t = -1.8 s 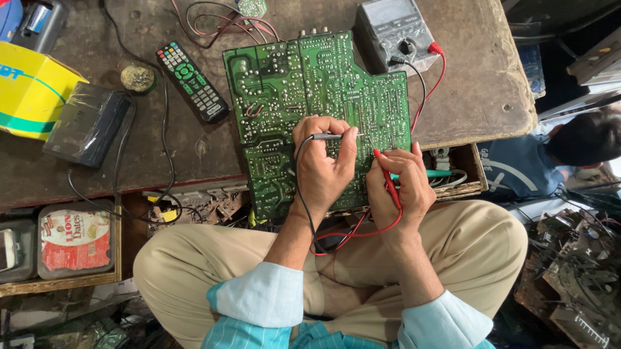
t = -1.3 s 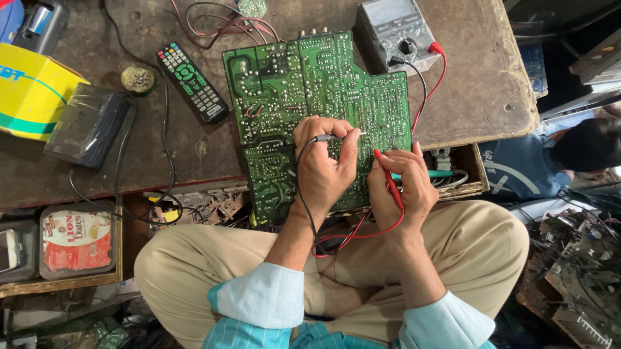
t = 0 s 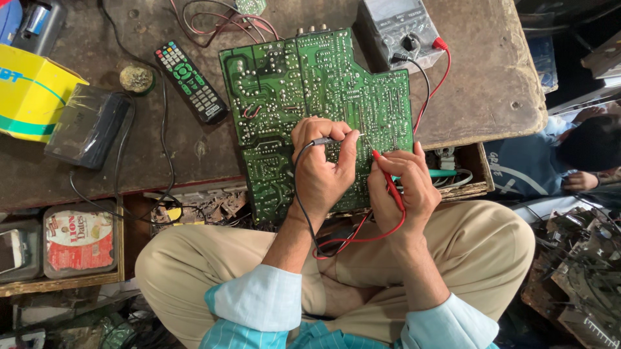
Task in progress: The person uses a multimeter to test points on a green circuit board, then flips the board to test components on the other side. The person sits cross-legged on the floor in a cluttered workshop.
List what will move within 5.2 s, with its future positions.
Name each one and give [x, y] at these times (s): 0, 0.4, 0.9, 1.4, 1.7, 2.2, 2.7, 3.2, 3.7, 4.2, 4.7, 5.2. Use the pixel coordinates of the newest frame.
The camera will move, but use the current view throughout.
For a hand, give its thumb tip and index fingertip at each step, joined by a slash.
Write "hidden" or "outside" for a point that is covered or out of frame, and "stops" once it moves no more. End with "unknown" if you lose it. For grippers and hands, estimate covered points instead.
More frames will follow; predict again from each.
black multimeter probe: [329, 141] [334, 140] [341, 161] [374, 154] [382, 154] [396, 157] [388, 161] [388, 164] [387, 166] [367, 153] [367, 158] [376, 166]
red multimeter probe: [389, 179] [387, 181] [458, 181] [436, 172] [432, 170] [434, 170] [434, 170] [433, 172] [431, 176] [451, 165] [426, 180] [418, 175]
left hand: [355, 132]/[340, 137] [361, 133]/[347, 135] [361, 153]/[363, 139] [393, 156]/[387, 147] [401, 158]/[391, 146] [412, 160]/[408, 148] [407, 164]/[399, 154] [407, 165]/[400, 157] [408, 166]/[401, 158] [382, 150]/[374, 140] [384, 158]/[374, 149] [395, 169]/[378, 156]
right hand: [377, 163]/[381, 162] [375, 165]/[381, 163] [444, 172]/[443, 163] [414, 164]/[419, 151] [409, 163]/[413, 151] [413, 164]/[412, 155] [400, 170]/[416, 158] [400, 171]/[415, 166] [400, 170]/[414, 174] [460, 171]/[425, 160] [411, 169]/[419, 156] [404, 171]/[397, 168]

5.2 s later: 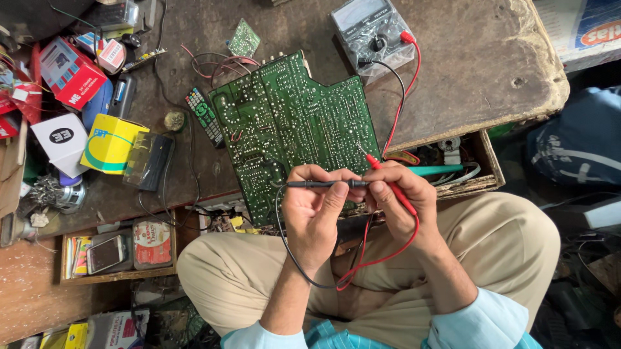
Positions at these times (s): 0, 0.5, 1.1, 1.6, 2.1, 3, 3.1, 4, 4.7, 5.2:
black multimeter probe: [324, 184] [303, 180] [303, 182] [303, 183] [295, 161] [321, 163] [321, 163] [324, 161] stops
red multimeter probe: [391, 184] [393, 193] [368, 202] [368, 203] [406, 181] [381, 170] [380, 168] [430, 129] [427, 137] [425, 136]
left hand: [342, 185]/[329, 175] [318, 174]/[307, 171] [319, 176]/[306, 174] [321, 175]/[308, 173] [316, 152]/[307, 146] [340, 149]/[327, 151] stops
right hand: [374, 183]/[367, 180] [375, 192]/[374, 180] [360, 205]/[351, 200] [361, 205]/[352, 199] [393, 173]/[411, 159] [370, 160]/[376, 150] [371, 159]/[378, 152] [408, 126]/[422, 119] [402, 136]/[414, 133] [402, 138]/[410, 133]

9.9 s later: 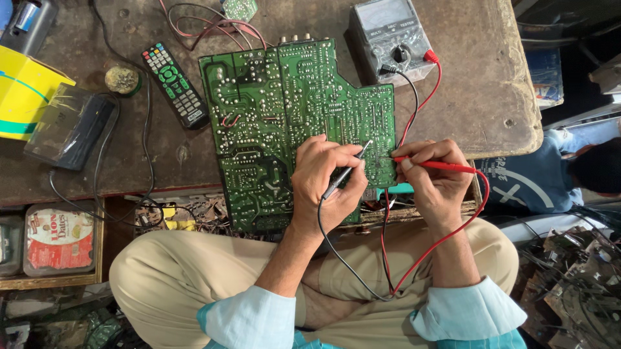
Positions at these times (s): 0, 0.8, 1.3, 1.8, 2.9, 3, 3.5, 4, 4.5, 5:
black multimeter probe: [344, 173] [344, 173] [343, 173] [343, 173] [342, 172] [342, 172] [341, 171] [342, 173] [347, 172] [341, 120]
red multimeter probe: [434, 165] [432, 176] [431, 172] [414, 189] [410, 199] [409, 199] [417, 200] [431, 168] [435, 166] [443, 144]
left hand: [360, 162]/[352, 162] [360, 163]/[353, 162] [359, 162]/[352, 162] [359, 162]/[352, 162] [356, 162]/[350, 160] [357, 162]/[351, 161] [357, 160]/[351, 160] [359, 162]/[352, 161] [365, 159]/[357, 159] [367, 111]/[359, 97]
right hand: [407, 160]/[420, 159] [405, 170]/[416, 171] [404, 165]/[415, 165] [390, 173]/[400, 173] [388, 180]/[396, 179] [388, 181]/[396, 180] [392, 184]/[399, 184] [406, 157]/[422, 153] [411, 154]/[423, 149] [438, 137]/[443, 126]

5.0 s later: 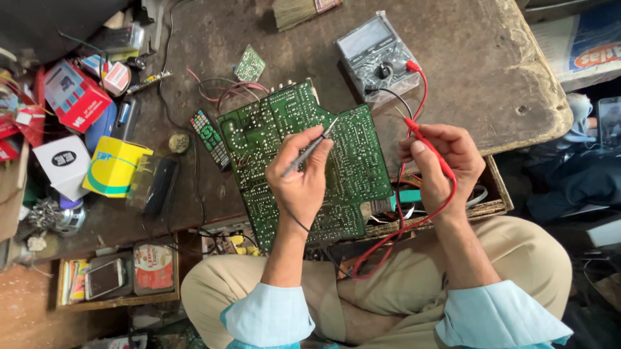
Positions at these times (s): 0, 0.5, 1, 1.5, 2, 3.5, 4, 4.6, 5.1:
large green circuit board: [310, 170] [310, 170] [310, 170] [310, 170] [299, 158] [224, 172] [273, 164] [291, 156] [305, 152]
black multimeter probe: [308, 151] [327, 104] [324, 109] [401, 155] [480, 126] [458, 124] [449, 120] [416, 139] [415, 138]
red multimeter probe: [429, 147] [417, 147] [428, 135] [427, 145] [515, 106] [476, 101] [465, 97] [427, 116] [425, 116]
left hand: [328, 139]/[319, 130] [350, 101]/[343, 94] [346, 104]/[340, 99] [394, 155]/[394, 146] [405, 185]/[357, 132] [86, 195]/[137, 136] [196, 222]/[199, 198] [273, 227]/[235, 197] [316, 225]/[251, 200]
right hand: [421, 143]/[425, 131] [405, 142]/[411, 129] [415, 131]/[407, 116] [409, 158]/[407, 132] [525, 142]/[492, 126] [501, 125]/[464, 122] [490, 122]/[456, 119] [443, 131]/[418, 134] [440, 135]/[418, 135]

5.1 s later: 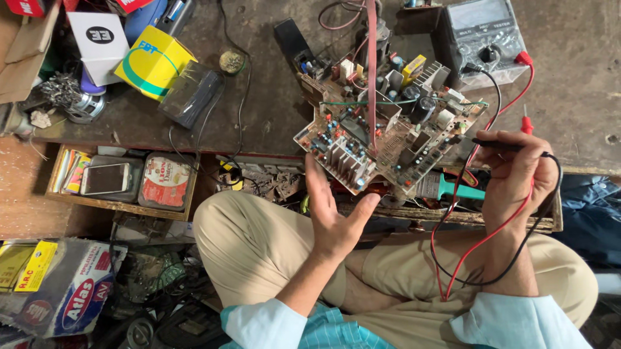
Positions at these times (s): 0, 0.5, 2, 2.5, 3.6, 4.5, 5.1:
large green circuit board: [386, 121] [389, 105] [357, 110] [357, 110] [355, 122] stops
black multimeter probe: [504, 146] [499, 146] [392, 225] [309, 152] [346, 169] [360, 127] [368, 131]
red multimeter probe: [527, 127] [521, 127] [404, 198] [423, 185] [433, 167] [429, 179] [453, 141]
left hand: [376, 198]/[313, 152] [365, 149]/[322, 117] [401, 227]/[401, 203] [329, 143]/[325, 135] [371, 163]/[366, 155] [377, 124]/[377, 123] [383, 132]/[379, 124]
right hand: [539, 151]/[506, 145] [532, 147]/[499, 143] [378, 229]/[375, 191] [394, 183]/[400, 173] [410, 170]/[419, 149] [417, 175]/[423, 168] [447, 143]/[448, 139]

